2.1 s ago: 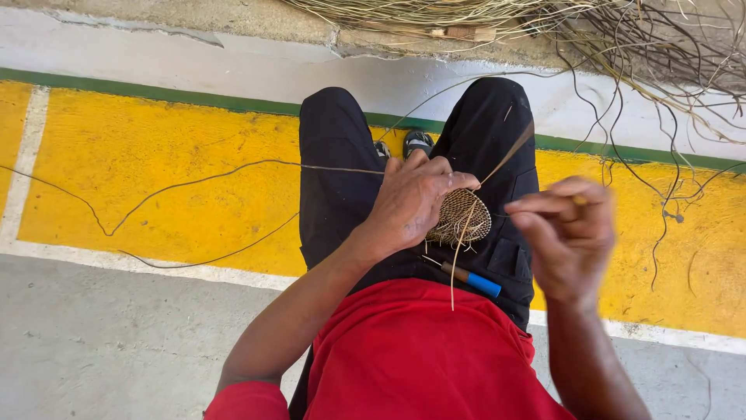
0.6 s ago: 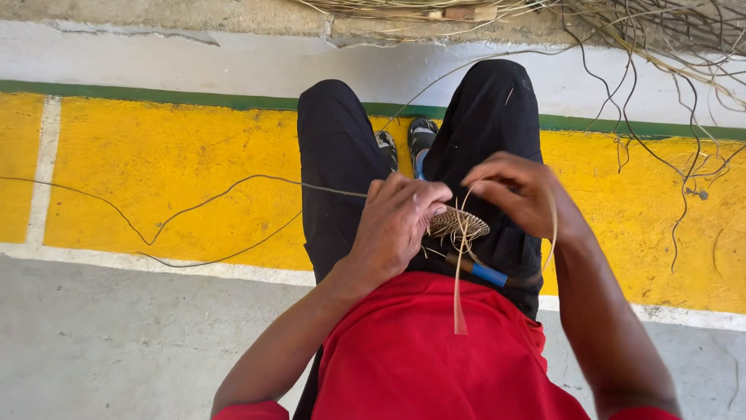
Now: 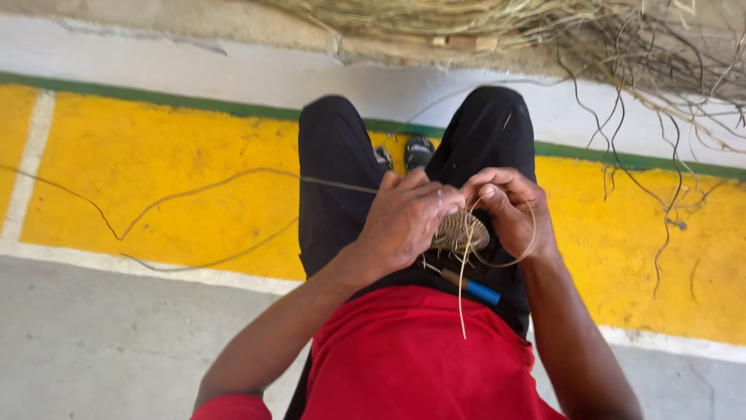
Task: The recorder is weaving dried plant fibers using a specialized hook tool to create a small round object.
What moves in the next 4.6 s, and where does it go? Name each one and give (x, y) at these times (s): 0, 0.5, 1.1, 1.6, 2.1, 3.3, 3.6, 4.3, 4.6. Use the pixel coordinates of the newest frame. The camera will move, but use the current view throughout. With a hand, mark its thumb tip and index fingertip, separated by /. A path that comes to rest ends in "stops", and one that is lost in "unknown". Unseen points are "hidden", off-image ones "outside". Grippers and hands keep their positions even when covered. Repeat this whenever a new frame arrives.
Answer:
pale weaving fiber strand: (528, 243) (525, 205) (520, 138) (524, 143) (554, 151) (505, 266) (498, 237) hidden hidden
long dark fiber strand: (198, 189) (203, 188) (192, 182) (196, 188) (192, 187) (203, 198) (196, 190) (210, 203) (201, 186)
left hand: (446, 212)/(460, 203) (449, 212)/(459, 207) (450, 192)/(469, 186) (449, 190)/(467, 181) (447, 191)/(467, 181) (439, 233)/(446, 226) (445, 216)/(454, 207) (444, 214)/(453, 207) (450, 197)/(461, 192)

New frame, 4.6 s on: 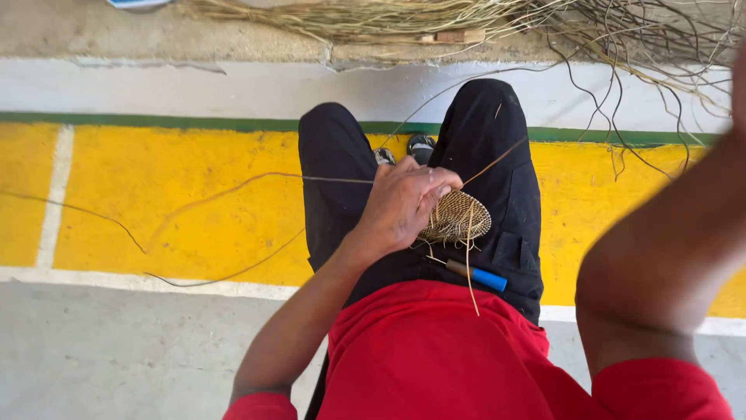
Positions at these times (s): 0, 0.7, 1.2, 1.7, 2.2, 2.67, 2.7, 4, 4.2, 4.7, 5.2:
small round woven fiber disc: (455, 217) (446, 219) (446, 221) (444, 222) (447, 250) (429, 248) (428, 250) (456, 239) (456, 233) (451, 229) (450, 234)
pale weaving fiber strand: hidden (511, 132) (509, 132) (513, 133) (479, 308) (475, 300) (474, 292) (505, 232) (503, 225) (492, 143) (490, 236)
long dark fiber strand: (210, 198) (196, 203) (201, 200) (202, 204) (212, 234) (224, 231) (223, 236) (209, 196) (206, 197) (205, 196) (192, 191)
left hand: (447, 197)/(457, 191) (446, 189)/(462, 178) (448, 192)/(462, 181) (440, 199)/(459, 184) (434, 249)/(438, 236) (436, 268)/(434, 259) (434, 268)/(432, 258) (446, 226)/(453, 216) (449, 218)/(450, 212) (440, 216)/(445, 211) (439, 222)/(463, 209)

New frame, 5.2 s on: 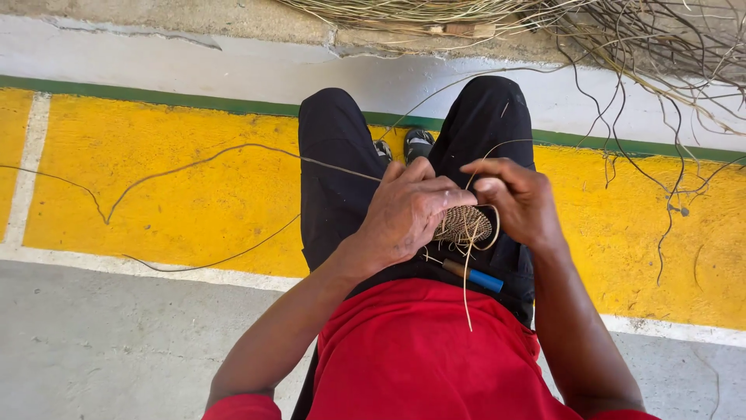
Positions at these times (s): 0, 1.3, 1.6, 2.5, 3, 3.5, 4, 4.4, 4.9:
small round woven fiber disc: (457, 224) (459, 215) (453, 215) (455, 219) (449, 231) (447, 234) (450, 206) (448, 195) (454, 198)
blue-handled hook tool: (473, 275) (473, 275) (473, 275) (473, 275) (473, 275) (473, 275) (469, 265) (540, 239) (486, 244)
pale weaving fiber strand: (497, 228) (503, 104) (529, 143) (523, 164) (493, 204) (487, 210) (512, 141) (522, 154) (519, 185)
long dark fiber strand: (186, 166) (191, 168) (195, 169) (197, 175) (211, 201) (212, 201) (202, 185) (205, 196) (211, 186)
left hand: (446, 211)/(473, 199) (450, 190)/(469, 186) (451, 192)/(468, 178) (446, 200)/(466, 181) (444, 232)/(443, 220) (442, 234)/(440, 228) (438, 197)/(433, 187) (443, 202)/(433, 189) (449, 208)/(441, 190)
right hand: (481, 179)/(477, 173) (530, 193)/(551, 184) (471, 207)/(482, 204) (463, 205)/(470, 200) (454, 236)/(467, 234) (453, 246)/(464, 242) (473, 266)/(486, 245) (525, 259)/(526, 218) (463, 249)/(463, 217)

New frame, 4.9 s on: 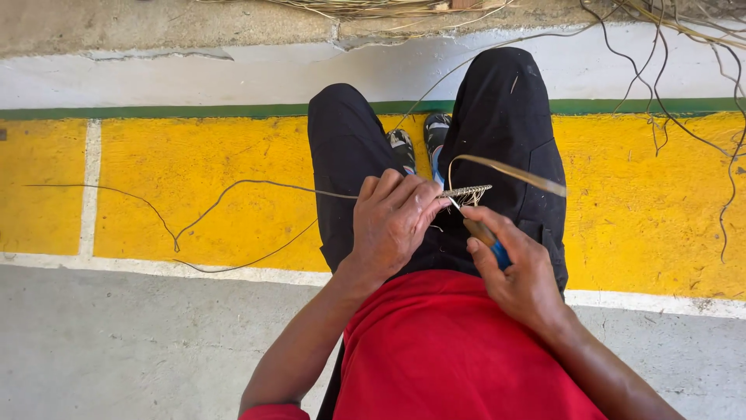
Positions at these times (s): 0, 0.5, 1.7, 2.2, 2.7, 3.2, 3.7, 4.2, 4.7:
blue-handled hook tool: (486, 238) (480, 247) (473, 225) (461, 221) (469, 231) (473, 226) (465, 218) (466, 227) (469, 230)
pale weaving fiber strand: (519, 174) (514, 167) (506, 91) (504, 109) (500, 91) (497, 83) (497, 88) stops
long dark fiber strand: (216, 204) (212, 195) (228, 229) (223, 220) (207, 221) (214, 239) (215, 228) (216, 226) (217, 241)
left hand: (449, 204)/(438, 187) (446, 215)/(441, 207) (443, 204)/(429, 190) (438, 207)/(429, 195) (439, 205)/(425, 193) (439, 203)/(421, 191) (437, 211)/(425, 193) stops
right hand: (470, 243)/(467, 211) (463, 252)/(463, 221) (469, 233)/(458, 198) (463, 229)/(449, 200) (452, 234)/(448, 201) (459, 233)/(452, 196) (461, 230)/(451, 197) (451, 236)/(443, 203) (452, 237)/(445, 199)

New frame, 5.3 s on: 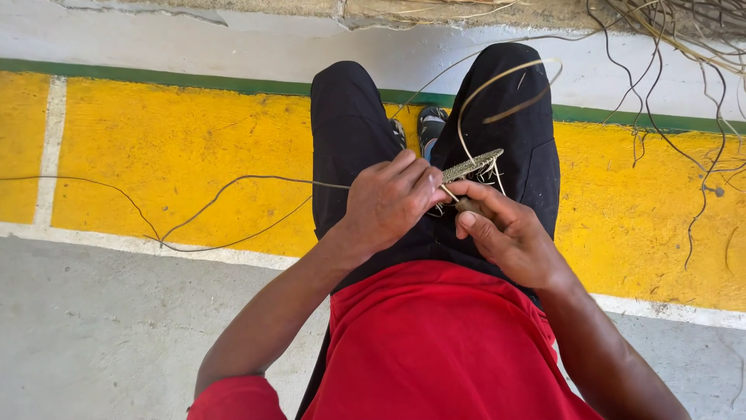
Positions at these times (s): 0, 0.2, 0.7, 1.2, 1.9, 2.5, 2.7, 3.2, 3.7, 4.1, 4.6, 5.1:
small round woven fiber disc: (460, 169) (453, 161) (449, 217) (457, 220) (465, 210) (462, 205) (460, 205) (456, 208) (451, 217) (458, 219) (465, 200) (477, 197)
blue-handled hook tool: (465, 207) (481, 247) (479, 266) stops
pale weaving fiber strand: (525, 65) (440, 110) (526, 159) (557, 145) (491, 199) (522, 111) (555, 147) (542, 150) (508, 228) (500, 235) (497, 173) (468, 134)
long dark fiber strand: (212, 201) (212, 202) (215, 205) (218, 178) (204, 168) (189, 166) (193, 160) (189, 163) (204, 184) (220, 171) (226, 147) (260, 159)
left hand: (448, 200)/(435, 178) (437, 188)/(417, 165) (425, 244)/(403, 226) (450, 222)/(448, 207) (456, 204)/(459, 192) (450, 187)/(477, 172) (453, 188)/(478, 172) (454, 190)/(477, 173) (447, 207)/(458, 183) (442, 212)/(446, 204) (454, 187)/(459, 178) (460, 175)/(462, 167)
right hand: (464, 221)/(452, 191) (470, 259)/(463, 216) (521, 250)/(520, 226) (475, 233)/(479, 218) (483, 183)/(480, 199) (592, 214)/(621, 202) (491, 209)/(506, 196) (470, 197)/(478, 196) (471, 211)/(473, 201) (467, 186)/(463, 186) (480, 149)/(472, 148) outside

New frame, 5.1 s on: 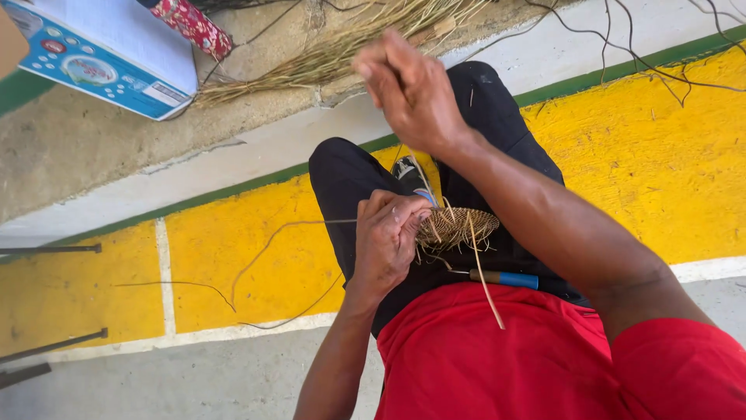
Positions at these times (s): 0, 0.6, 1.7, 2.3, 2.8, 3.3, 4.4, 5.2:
small round woven fiber disc: (452, 226) (442, 224) (440, 239) (437, 241) (437, 242) (443, 249) (433, 242) (435, 242)
pale weaving fiber strand: (422, 177) (436, 148) (440, 130) (492, 171) (490, 245) (452, 192) (432, 189) (466, 174)
long dark fiber strand: (259, 254) (244, 260) (212, 261) (219, 267) (211, 270) (224, 265) (218, 259) (215, 259)
left hand: (429, 212)/(430, 205) (424, 211)/(427, 201) (426, 219)/(442, 204) (426, 223)/(444, 203) (424, 232)/(441, 215) (428, 235)/(445, 220) (422, 221)/(428, 206) (424, 222)/(435, 205)
right hand: (368, 59)/(362, 67) (582, 21)/(580, 41) (487, 216)/(503, 194) (452, 225)/(453, 222) (459, 223)/(450, 214) (453, 142)/(446, 128) (527, 86)/(521, 85) (457, 227)/(459, 226)

